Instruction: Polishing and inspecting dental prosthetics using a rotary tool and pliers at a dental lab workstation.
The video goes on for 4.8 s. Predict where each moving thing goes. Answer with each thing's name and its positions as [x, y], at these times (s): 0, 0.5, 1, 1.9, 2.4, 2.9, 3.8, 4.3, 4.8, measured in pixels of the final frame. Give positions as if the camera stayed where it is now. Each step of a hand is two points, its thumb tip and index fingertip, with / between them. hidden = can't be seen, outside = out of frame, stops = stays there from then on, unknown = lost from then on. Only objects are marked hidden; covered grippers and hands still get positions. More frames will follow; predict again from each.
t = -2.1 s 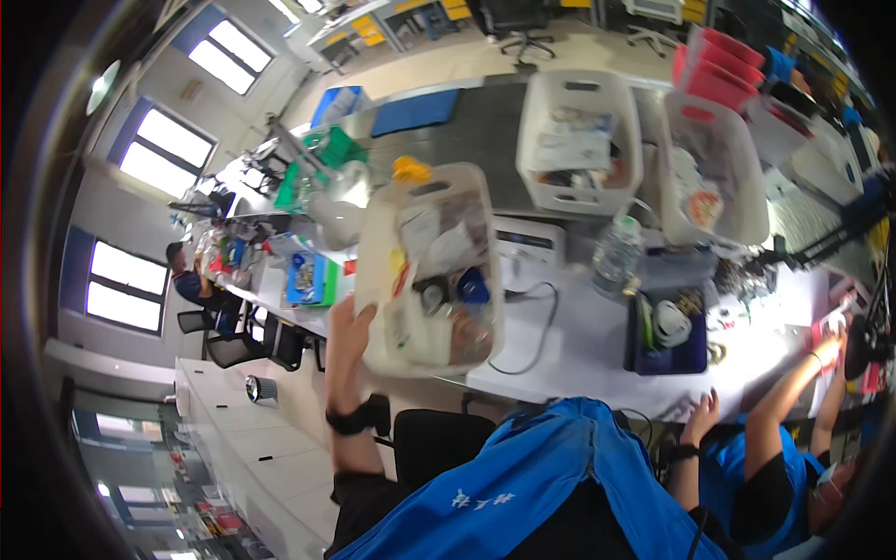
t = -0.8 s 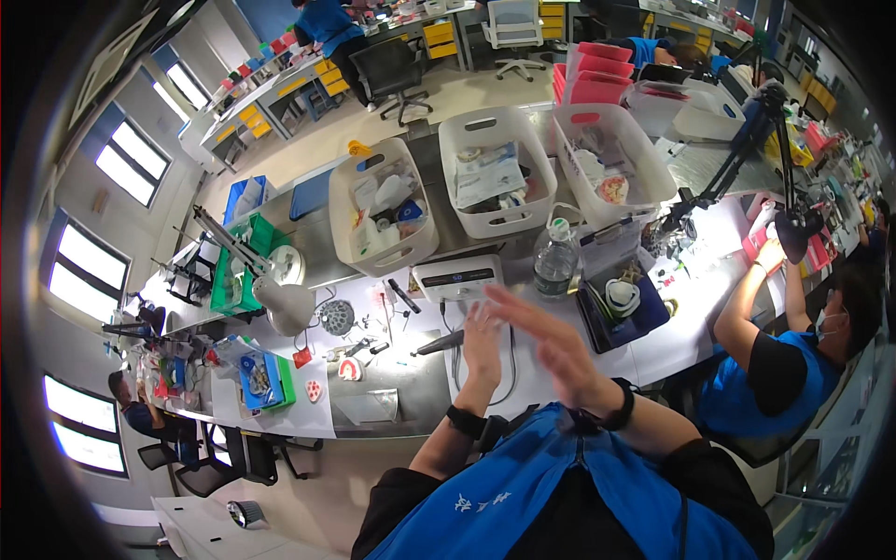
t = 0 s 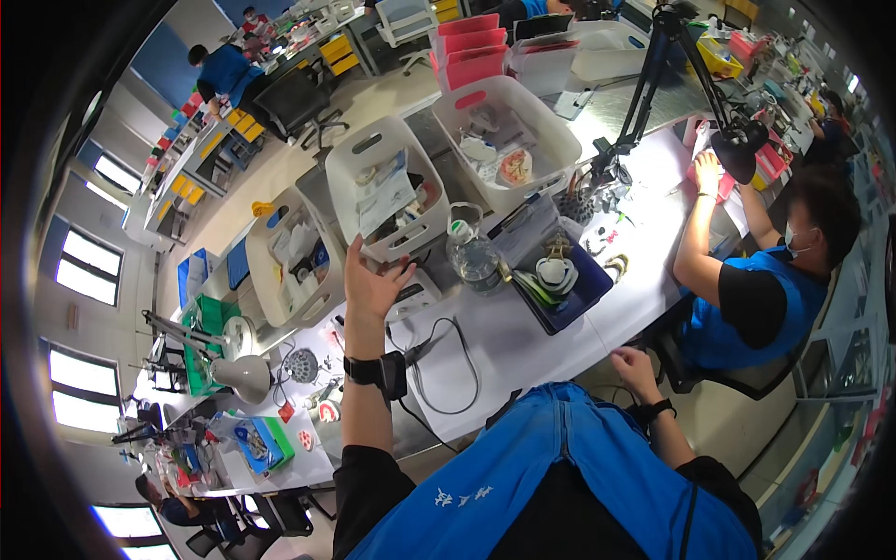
white plastic bin with paper forms: [386, 189] [383, 189] [347, 252] [486, 355] [481, 355] [483, 357] [475, 361] [482, 361] [489, 358]
left hand: [366, 239]/[383, 238] [370, 245]/[372, 236] [325, 366]/[332, 332] [480, 423]/[475, 405] [473, 418]/[472, 409] [476, 424]/[467, 417] [463, 432]/[459, 428] [467, 431]/[462, 426] unknown
right hand: [615, 359]/[614, 353] [627, 384]/[624, 381] [631, 381]/[626, 379] [635, 378]/[629, 376] [627, 367]/[621, 366] [606, 348]/[598, 344] [652, 254]/[652, 240] [645, 290]/[647, 275] [627, 368]/[622, 365]

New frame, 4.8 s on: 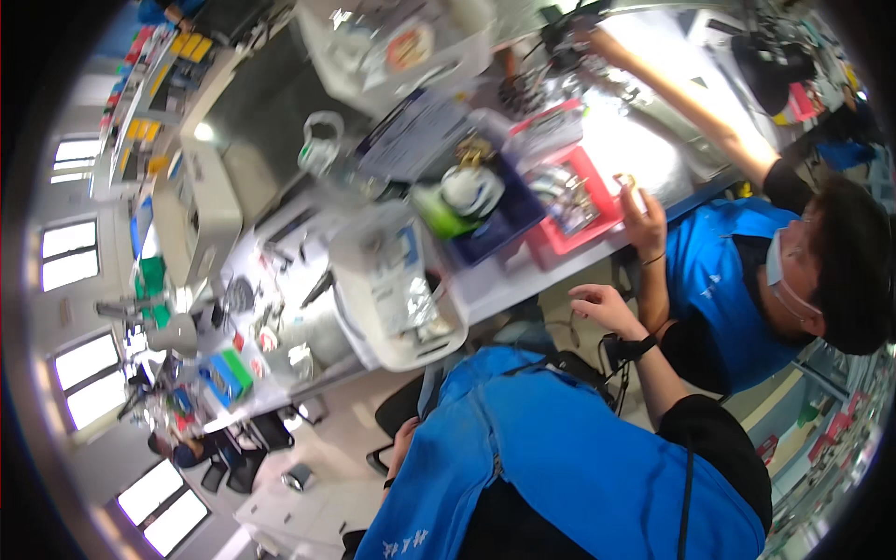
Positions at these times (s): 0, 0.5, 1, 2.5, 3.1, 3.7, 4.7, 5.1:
right hand: [579, 302]/[575, 294] [539, 380]/[546, 365] [480, 373]/[490, 368] [593, 358]/[592, 358] [624, 335]/[617, 322] [777, 446]/[779, 439] [339, 384]/[359, 361] [364, 367]/[379, 349]

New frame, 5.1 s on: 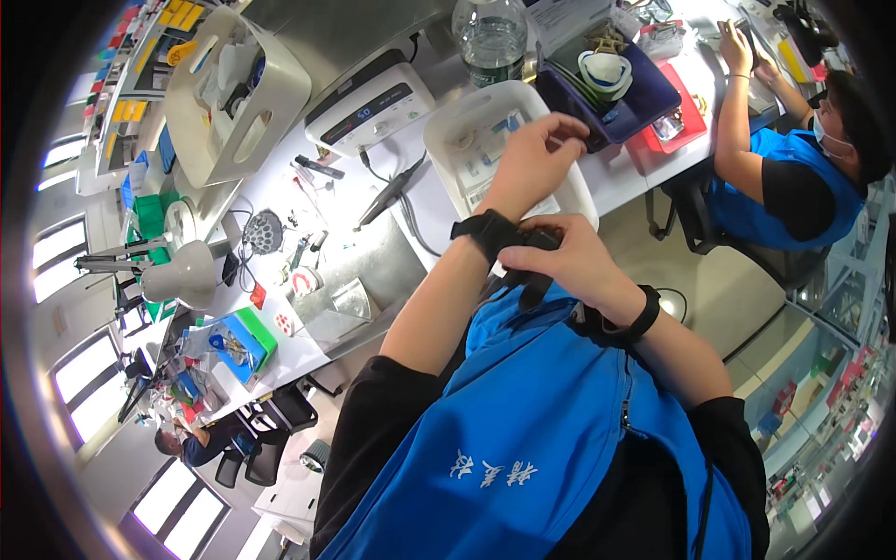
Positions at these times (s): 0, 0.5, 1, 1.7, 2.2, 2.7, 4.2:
black wrist camera with strap: hidden hidden hidden hidden [636, 308] [654, 334] [703, 258]
left hand: [574, 144]/[581, 133] [619, 153]/[620, 133] [570, 232]/[559, 205] [610, 217]/[619, 206] [644, 318]/[660, 248] [674, 350]/[676, 282] [718, 265]/[724, 226]
right hand: [506, 263]/[507, 248] [614, 289]/[602, 267] [687, 294]/[671, 277] [631, 328]/[616, 303] [655, 320]/[635, 299] [678, 344]/[657, 320] [688, 143]/[673, 145]

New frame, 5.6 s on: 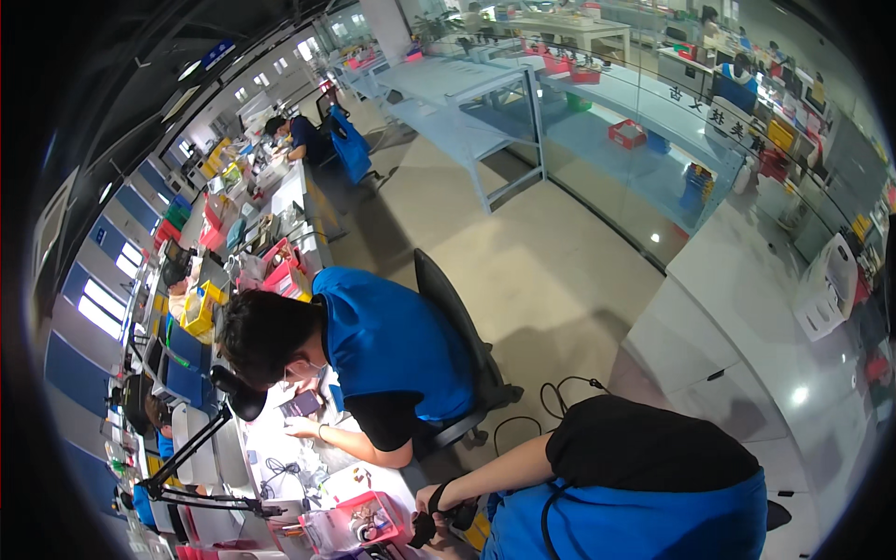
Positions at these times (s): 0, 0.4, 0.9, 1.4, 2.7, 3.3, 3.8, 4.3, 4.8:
black wrist camera with strap: [459, 515] [461, 530] [463, 547] outside outside hidden hidden hidden hidden
black wrist camera with strap: [426, 524] [448, 533] [472, 527] outside outside hidden hidden hidden hidden
left hand: [460, 484]/[432, 476] [457, 524]/[433, 525] [468, 531]/[444, 539] outside outside unknown
right hand: [427, 516]/[421, 517] [454, 523]/[445, 526] [483, 529]/[454, 530] outside outside unknown

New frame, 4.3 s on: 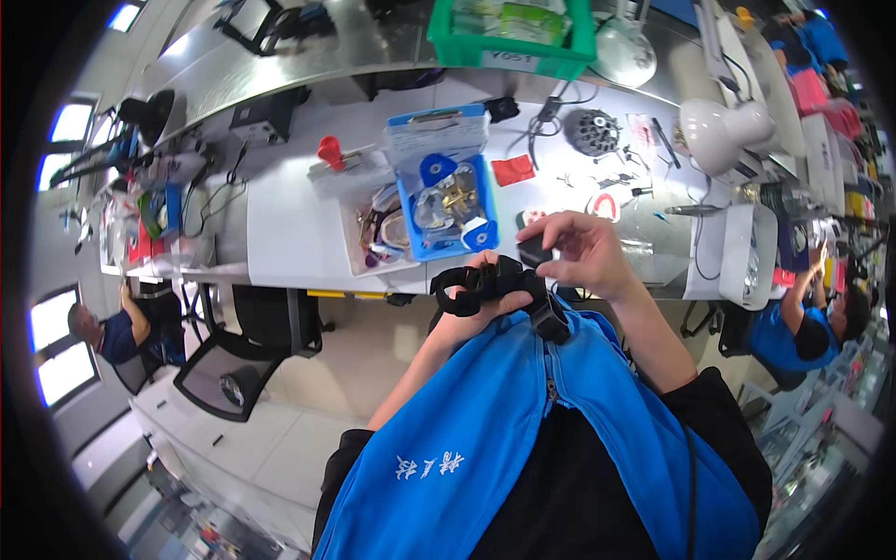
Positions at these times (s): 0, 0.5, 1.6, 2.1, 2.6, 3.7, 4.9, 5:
black wrist camera with strap: [476, 286] [489, 268] [502, 272] [497, 270] [486, 257] [455, 254] [454, 265] [461, 271]
black wrist camera with strap: [547, 319] [559, 306] [565, 304] [570, 315] hidden [527, 276] [530, 285] [538, 293]
small black cap: [533, 251] [538, 253] [539, 256] [533, 265] [541, 270] [507, 240] [526, 234] [534, 244]
left hand: [527, 300]/[510, 273] [543, 282]/[526, 258] [553, 279]/[532, 263] [547, 283]/[533, 252] [540, 263]/[526, 246] [496, 262]/[480, 237] [497, 276]/[479, 240] [509, 287]/[490, 247]
right hand: [544, 268]/[546, 242] [548, 271]/[543, 242] [553, 263]/[526, 239] [549, 279]/[530, 244] [529, 292]/[512, 230] [522, 250]/[516, 231] [545, 227]/[521, 215] [547, 245]/[522, 237]

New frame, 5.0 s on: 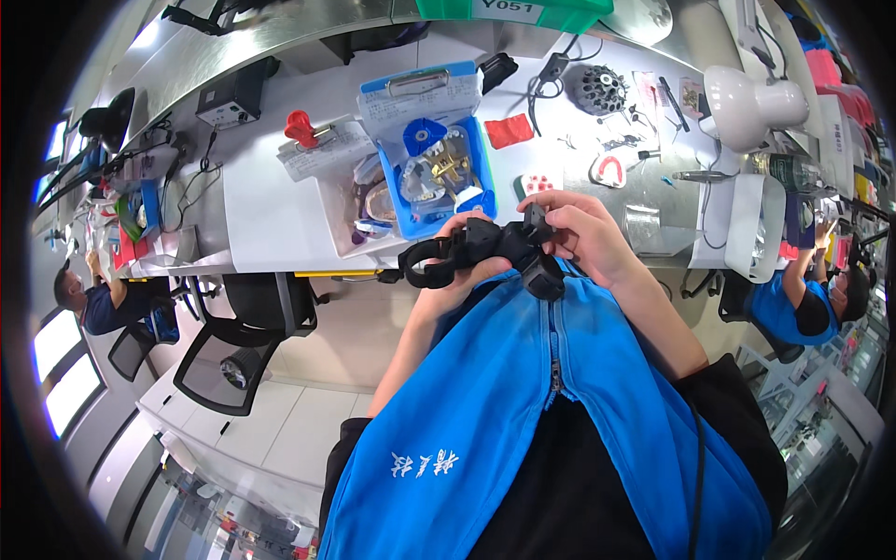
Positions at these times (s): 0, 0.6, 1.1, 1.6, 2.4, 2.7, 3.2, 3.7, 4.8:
black wrist camera with strap: [455, 251] [468, 270] [477, 260] [467, 236] [481, 215] [482, 207] [568, 214] [605, 226] [488, 313]
black wrist camera with strap: [540, 273] [546, 311] [546, 311] [531, 278] [533, 248] [534, 237] [613, 262] [655, 270] [675, 381]
small black cap: [536, 221] [546, 261] [554, 265] [527, 241] hidden hidden hidden hidden hidden
left hand: [508, 267]/[487, 222] [522, 288]/[505, 236] [528, 288]/[520, 227] [515, 253]/[510, 218] [468, 207]/[488, 200] [507, 197]/[520, 196] [597, 220]/[597, 220] [610, 231]/[606, 226] [511, 335]/[499, 282]
right hand: [551, 223]/[523, 212] [554, 280]/[538, 248] [565, 278]/[546, 253] [547, 251]/[536, 222] [514, 265]/[522, 198] [538, 270]/[566, 224] [594, 276]/[627, 239] [640, 279]/[666, 245] [662, 387]/[679, 366]

